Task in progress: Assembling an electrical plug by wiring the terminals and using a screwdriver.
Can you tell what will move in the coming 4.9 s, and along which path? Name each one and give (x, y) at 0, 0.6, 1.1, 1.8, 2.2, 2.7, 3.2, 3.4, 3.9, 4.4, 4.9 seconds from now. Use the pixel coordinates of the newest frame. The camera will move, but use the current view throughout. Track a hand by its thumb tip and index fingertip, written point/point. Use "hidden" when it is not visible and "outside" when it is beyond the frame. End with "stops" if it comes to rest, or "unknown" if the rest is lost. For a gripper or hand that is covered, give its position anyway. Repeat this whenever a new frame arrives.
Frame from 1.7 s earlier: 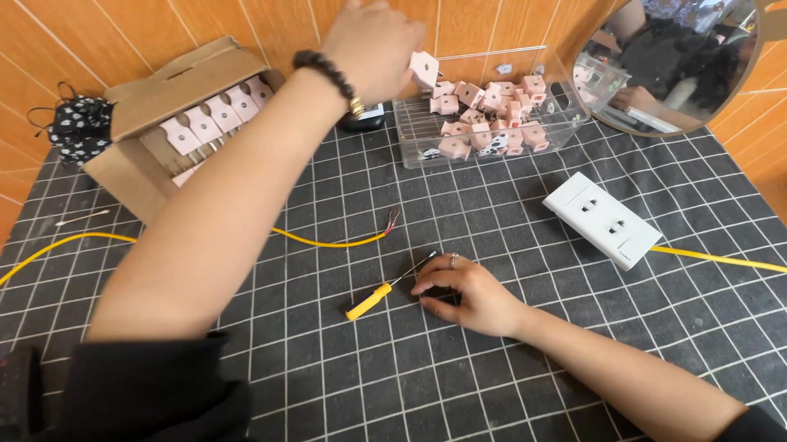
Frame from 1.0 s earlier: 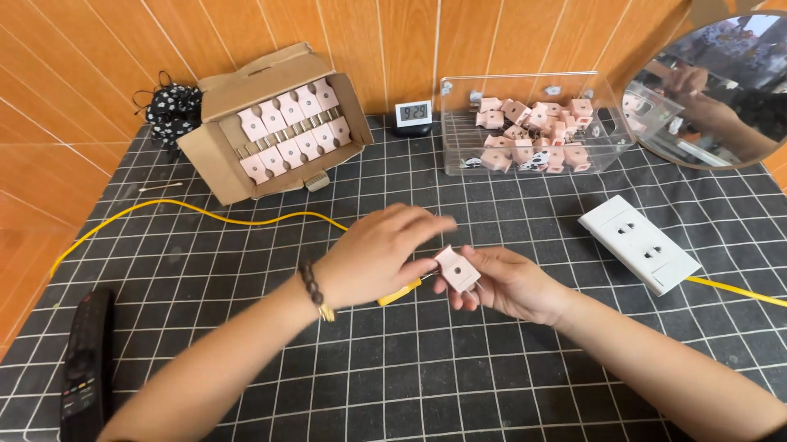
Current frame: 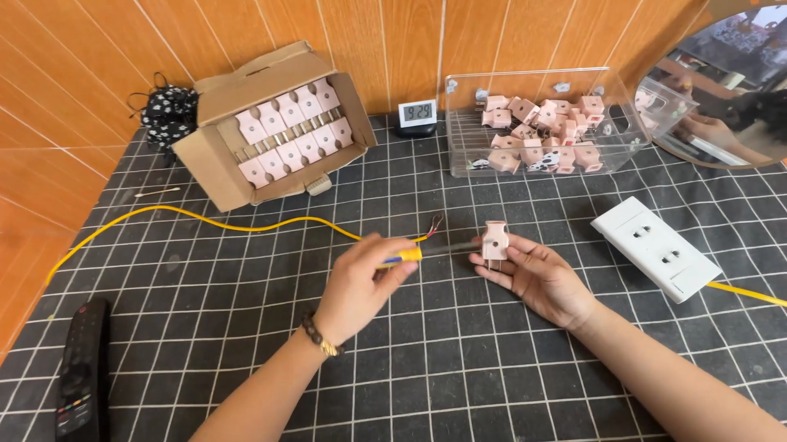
pink plug housing: (496, 242) (492, 246) (493, 249) (518, 248) (514, 249) (513, 254) (506, 257) (514, 257) stops
yellow-handled screwdriver: (414, 254) (428, 274) (428, 270) (437, 277) (440, 285) (439, 281) (436, 285) (438, 292) (433, 274) (438, 283) (435, 284)
left hand: (409, 261)/(408, 240) (425, 283)/(435, 264) (423, 284)/(436, 256) (429, 285)/(437, 264) (434, 298)/(446, 275) (429, 293)/(445, 273) (420, 294)/(443, 276) (431, 301)/(442, 279) (424, 288)/(434, 260) (424, 275)/(436, 277) (421, 278)/(435, 272)
right hand: (510, 247)/(485, 231) (506, 258)/(481, 238) (498, 267)/(483, 238) (513, 279)/(508, 240) (526, 263)/(502, 238) (521, 270)/(503, 239) (519, 272)/(494, 248) (520, 277)/(507, 243) (509, 270)/(504, 239) (511, 272)/(510, 238) (508, 276)/(512, 237)

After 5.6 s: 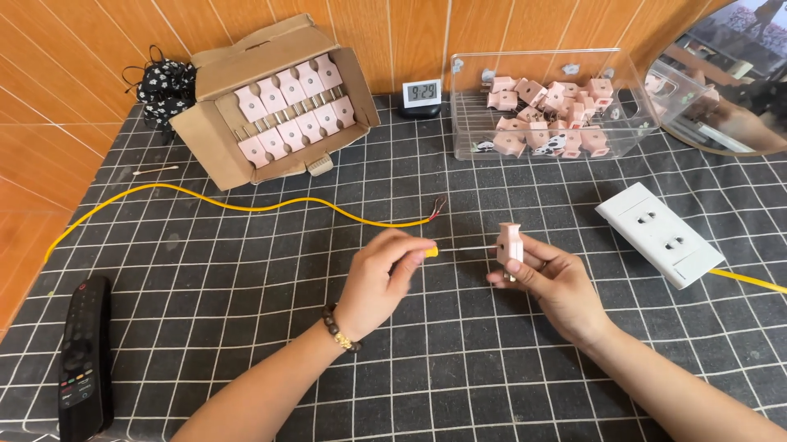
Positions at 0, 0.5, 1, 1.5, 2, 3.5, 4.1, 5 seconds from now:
pink plug housing: (509, 246) (511, 243) (511, 245) (512, 244) (512, 245) (515, 243) (511, 246) (532, 248)

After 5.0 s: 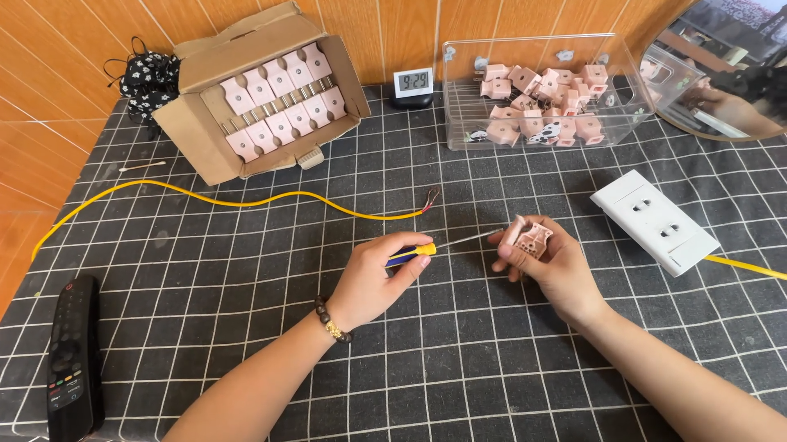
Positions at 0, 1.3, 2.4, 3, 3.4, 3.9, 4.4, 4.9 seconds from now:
pink plug housing: (526, 238) (571, 206) (531, 226) (556, 209) stops
yellow-handled screwdriver: (427, 249) (425, 254) (432, 266) (426, 254) (427, 256) (429, 258) stops
left hand: (426, 255)/(431, 235) (424, 262)/(430, 244) (430, 274)/(440, 258) (424, 262)/(431, 245) (426, 264)/(433, 248) (429, 264)/(436, 248) (431, 268)/(439, 251) (429, 265)/(443, 251)
right hand: (496, 250)/(506, 225) (562, 211)/(572, 184) (517, 237)/(522, 213) (520, 248)/(521, 238) (524, 250)/(531, 257) (531, 224)/(524, 229) (525, 236)/(518, 225) (519, 243)/(512, 225)

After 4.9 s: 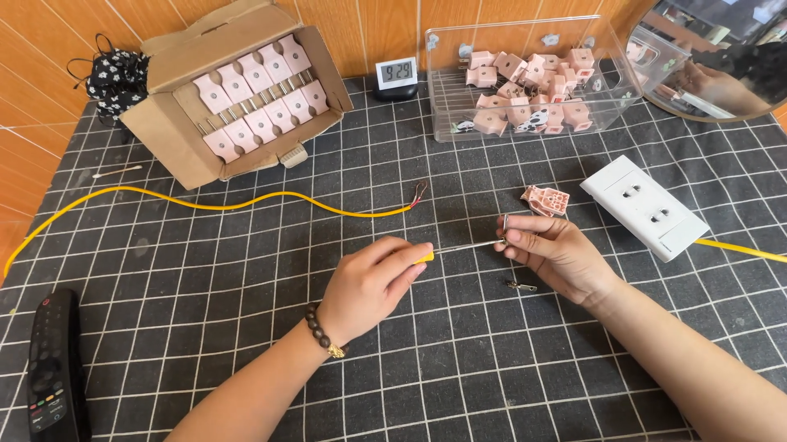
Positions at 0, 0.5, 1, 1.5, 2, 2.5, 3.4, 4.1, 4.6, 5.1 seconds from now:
yellow-handled screwdriver: (424, 257) (420, 260) (424, 255) (422, 254) (420, 260) (418, 255) (419, 277) (419, 277) (419, 277) hidden
yellow cable with stripped wires: (204, 206) (204, 206) (204, 206) (204, 206) (204, 206) (204, 206) (203, 220) (237, 248) (240, 243) (239, 239)
metal plug prong: (504, 232) (506, 236) (508, 235) (504, 236) (504, 235) (506, 229) (503, 229) (487, 254) (485, 263) (487, 276)
left hand: (419, 263)/(432, 248) (410, 256)/(424, 250) (418, 257)/(428, 244) (420, 259)/(430, 247) (410, 247)/(419, 241) (410, 245)/(416, 241) (415, 250)/(402, 234) (428, 281)/(454, 276) (428, 283)/(449, 283) (425, 279)/(447, 282)
right hand: (510, 235)/(502, 217) (506, 238)/(504, 230) (503, 238)/(505, 231) (502, 236)/(502, 232) (501, 236)/(501, 233) (504, 230)/(502, 227) (500, 234)/(502, 226) (490, 252)/(483, 249) (487, 265)/(479, 262) (486, 283)/(482, 274)

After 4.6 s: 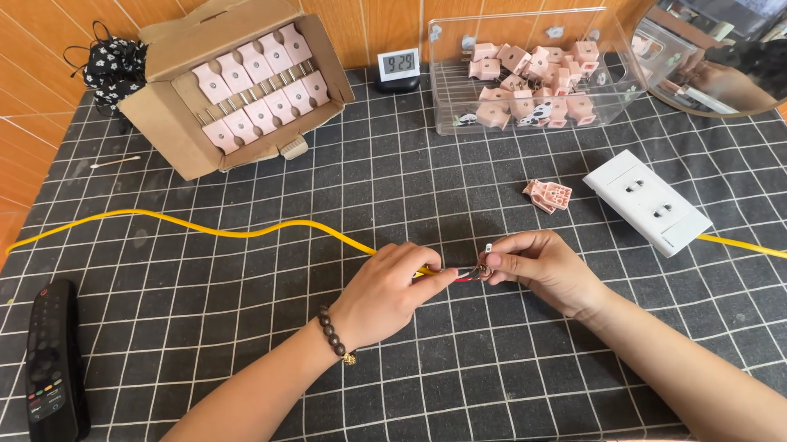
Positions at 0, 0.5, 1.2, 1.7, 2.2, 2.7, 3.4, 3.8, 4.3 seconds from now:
yellow-handled screwdriver: (423, 270) hidden hidden (439, 284) (420, 249) (426, 250) (423, 252) (419, 260) (438, 280)
yellow cable with stripped wires: (240, 235) (239, 230) (245, 258) (251, 245) (252, 251) (255, 249) (251, 248) (249, 248) (252, 257)
metal plug prong: (486, 258) (488, 270) (494, 248) (509, 226) (504, 230) (497, 236) (495, 238) stops
left hand: (429, 277)/(450, 277) (426, 273)/(448, 276) (427, 284)/(453, 280) (425, 286)/(420, 269) (408, 255)/(414, 241) (408, 259)/(424, 256) (412, 255)/(421, 250) (411, 255)/(418, 248) (430, 289)/(438, 292)
right hand: (488, 260)/(481, 257) (487, 277)/(483, 269) (494, 248)/(484, 244) (519, 217)/(509, 217) (511, 222)/(504, 223) (499, 234)/(496, 232) (497, 236)/(493, 237) (494, 238)/(491, 241) (497, 240)/(495, 244)

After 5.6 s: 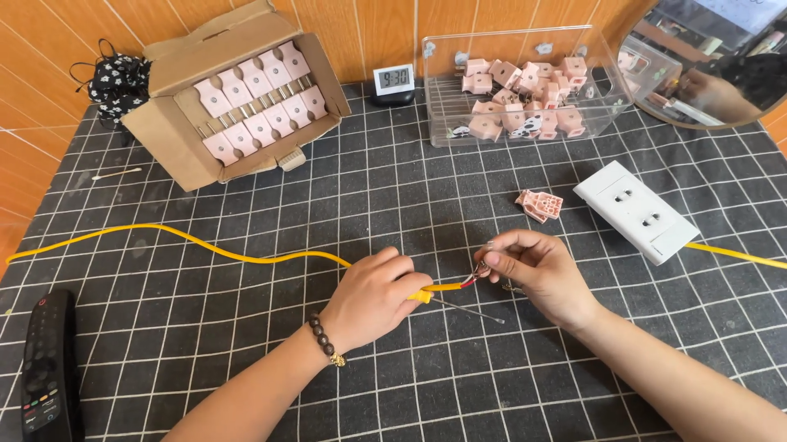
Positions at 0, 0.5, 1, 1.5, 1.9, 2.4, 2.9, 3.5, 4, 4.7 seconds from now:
yellow-handled screwdriver: (423, 296) (414, 280) (414, 280) (416, 284) (419, 291) (418, 292) (419, 262) (417, 261) (425, 260) (414, 263)
metal plug prong: (483, 262) (468, 232) (459, 225) (460, 228) (467, 231) (467, 238) (462, 269) stops
metal plug prong: (515, 289) (515, 289) (515, 289) (500, 273) (506, 247) (500, 245) (504, 239) (502, 243) (503, 241) (497, 248)
left hand: (418, 298)/(424, 284) (411, 284)/(420, 272) (419, 284)/(419, 274) (414, 288)/(422, 276) (418, 293)/(426, 282) (418, 295)/(427, 284) (415, 272)/(418, 247) (408, 268)/(422, 255) (410, 270)/(431, 260) (409, 263)/(417, 251)
right hand: (486, 255)/(483, 250) (489, 261)/(492, 237) (510, 312)/(510, 276) (511, 286)/(511, 275) (508, 250)/(506, 238) (507, 240)/(499, 236) (506, 241)/(504, 233) (505, 243)/(499, 238) (504, 243)/(502, 238) (494, 251)/(495, 246)

